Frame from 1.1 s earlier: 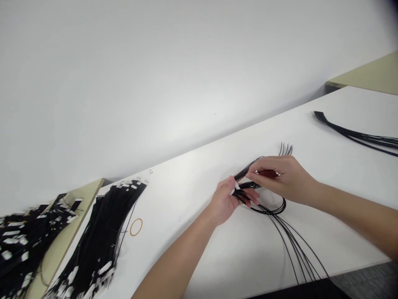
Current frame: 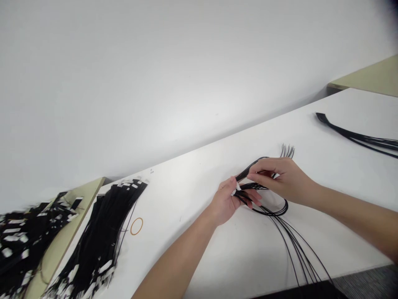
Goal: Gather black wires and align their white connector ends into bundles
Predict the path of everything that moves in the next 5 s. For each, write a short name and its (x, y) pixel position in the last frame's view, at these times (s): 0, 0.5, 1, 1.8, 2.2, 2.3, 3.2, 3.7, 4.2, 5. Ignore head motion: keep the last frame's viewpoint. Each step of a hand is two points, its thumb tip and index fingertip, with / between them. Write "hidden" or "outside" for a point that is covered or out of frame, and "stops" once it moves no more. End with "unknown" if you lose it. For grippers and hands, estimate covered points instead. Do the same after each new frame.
looped black wire harness with white connectors: (258, 190) (256, 190) (249, 181) (247, 182) (248, 181) (248, 181) (252, 181) (255, 181) (256, 184) (257, 185)
left hand: (234, 176)/(257, 182) (231, 173)/(256, 183) (219, 168)/(236, 163) (219, 169)/(234, 161) (220, 170)/(234, 161) (219, 169)/(234, 161) (222, 170)/(239, 165) (226, 170)/(243, 167) (227, 171)/(247, 170) (230, 171)/(251, 173)
right hand: (251, 176)/(253, 182) (251, 177)/(251, 178) (254, 169)/(254, 174) (249, 185)/(240, 185) (250, 182)/(244, 186) (250, 184)/(248, 190) (287, 131)/(279, 132) (274, 155)/(266, 150) (258, 170)/(257, 175) (255, 173)/(252, 177)

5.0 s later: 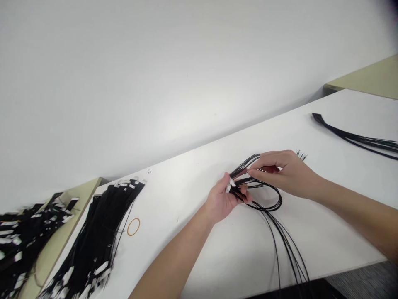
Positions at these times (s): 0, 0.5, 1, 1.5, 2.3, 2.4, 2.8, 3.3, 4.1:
looped black wire harness with white connectors: (254, 184) (256, 187) (257, 188) (250, 179) (248, 179) (248, 179) (250, 179) stops
left hand: (227, 171)/(248, 173) (231, 173)/(250, 181) (231, 173)/(249, 184) (221, 169)/(237, 165) (220, 169)/(236, 164) (221, 169)/(236, 164) (222, 169)/(238, 165) (222, 169)/(240, 167) (224, 169)/(243, 170)
right hand: (251, 172)/(249, 176) (250, 173)/(250, 177) (249, 177)/(244, 182) (264, 149)/(262, 148) (250, 188)/(248, 191) (249, 186)/(247, 190) (253, 172)/(257, 177) (293, 130)/(276, 128) (259, 172)/(252, 175)

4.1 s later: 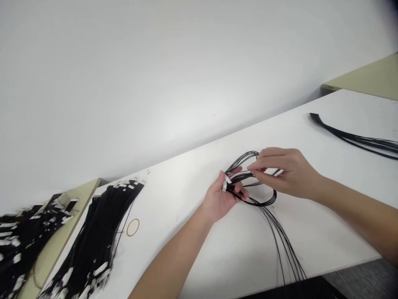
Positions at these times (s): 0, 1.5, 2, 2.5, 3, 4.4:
left hand: (222, 169)/(242, 169) (222, 170)/(243, 170) (224, 171)/(244, 178) (225, 171)/(245, 179) (224, 170)/(245, 179) (216, 169)/(233, 163)
right hand: (257, 172)/(250, 174) (256, 170)/(250, 174) (253, 172)/(249, 175) (252, 172)/(246, 174) (252, 172)/(244, 174) (244, 180)/(234, 179)

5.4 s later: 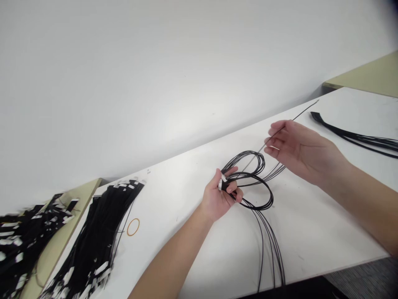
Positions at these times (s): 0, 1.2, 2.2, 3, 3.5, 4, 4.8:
looped black wire harness with white connectors: (247, 180) (251, 183) (252, 184) (253, 187) (254, 188) (255, 188) (244, 176)
left hand: (219, 168)/(236, 169) (224, 171)/(245, 172) (226, 171)/(245, 171) (231, 174)/(250, 177) (232, 175)/(249, 184) (233, 177)/(252, 182) (217, 168)/(232, 162)
right hand: (284, 123)/(277, 128) (254, 170)/(252, 176) (259, 173)/(261, 181) (257, 174)/(261, 182) (258, 177)/(261, 183) (257, 177)/(261, 182) (252, 175)/(263, 183)

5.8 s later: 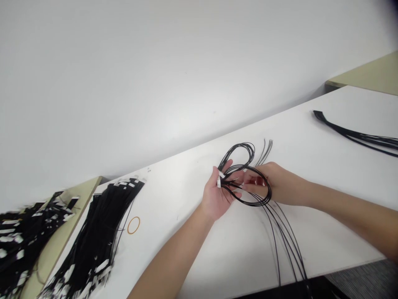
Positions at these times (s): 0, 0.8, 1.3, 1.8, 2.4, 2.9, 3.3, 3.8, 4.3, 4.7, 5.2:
looped black wire harness with white connectors: (244, 175) (246, 177) (247, 179) (250, 182) (251, 183) (251, 183) (251, 182) (252, 180) (253, 181) stops
left hand: (216, 166)/(231, 161) (217, 166)/(235, 163) (218, 167)/(237, 165) (222, 169)/(245, 170) (224, 170)/(247, 171) (224, 170)/(246, 171) (225, 171)/(247, 170) (227, 172)/(247, 170) (230, 175)/(250, 173) (229, 173)/(250, 176) (229, 172)/(252, 183)
right hand: (247, 188)/(249, 192) (273, 133)/(265, 137) (275, 142)/(279, 141) (259, 174)/(262, 179) (258, 172)/(263, 177) (260, 179)/(266, 183) (259, 180)/(269, 184) (260, 184)/(273, 186) (259, 174)/(277, 176) (251, 169)/(255, 177) (249, 173)/(248, 176)

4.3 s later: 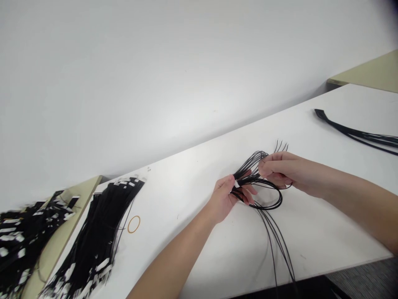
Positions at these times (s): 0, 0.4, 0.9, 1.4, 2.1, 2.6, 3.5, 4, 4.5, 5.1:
looped black wire harness with white connectors: (256, 181) (255, 181) (255, 183) (255, 183) (253, 182) (246, 176) stops
left hand: (232, 174)/(252, 173) (231, 172)/(252, 175) (231, 171)/(254, 182) (230, 170)/(251, 179) (227, 169)/(249, 175) (217, 167)/(234, 163) stops
right hand: (261, 173)/(280, 176) (253, 168)/(258, 176) (252, 172)/(250, 175) (252, 172)/(249, 175) (249, 172)/(248, 169) (254, 164)/(251, 169) (246, 178)/(242, 179) (246, 178)/(233, 177) (245, 180)/(235, 180) (267, 168)/(268, 170)

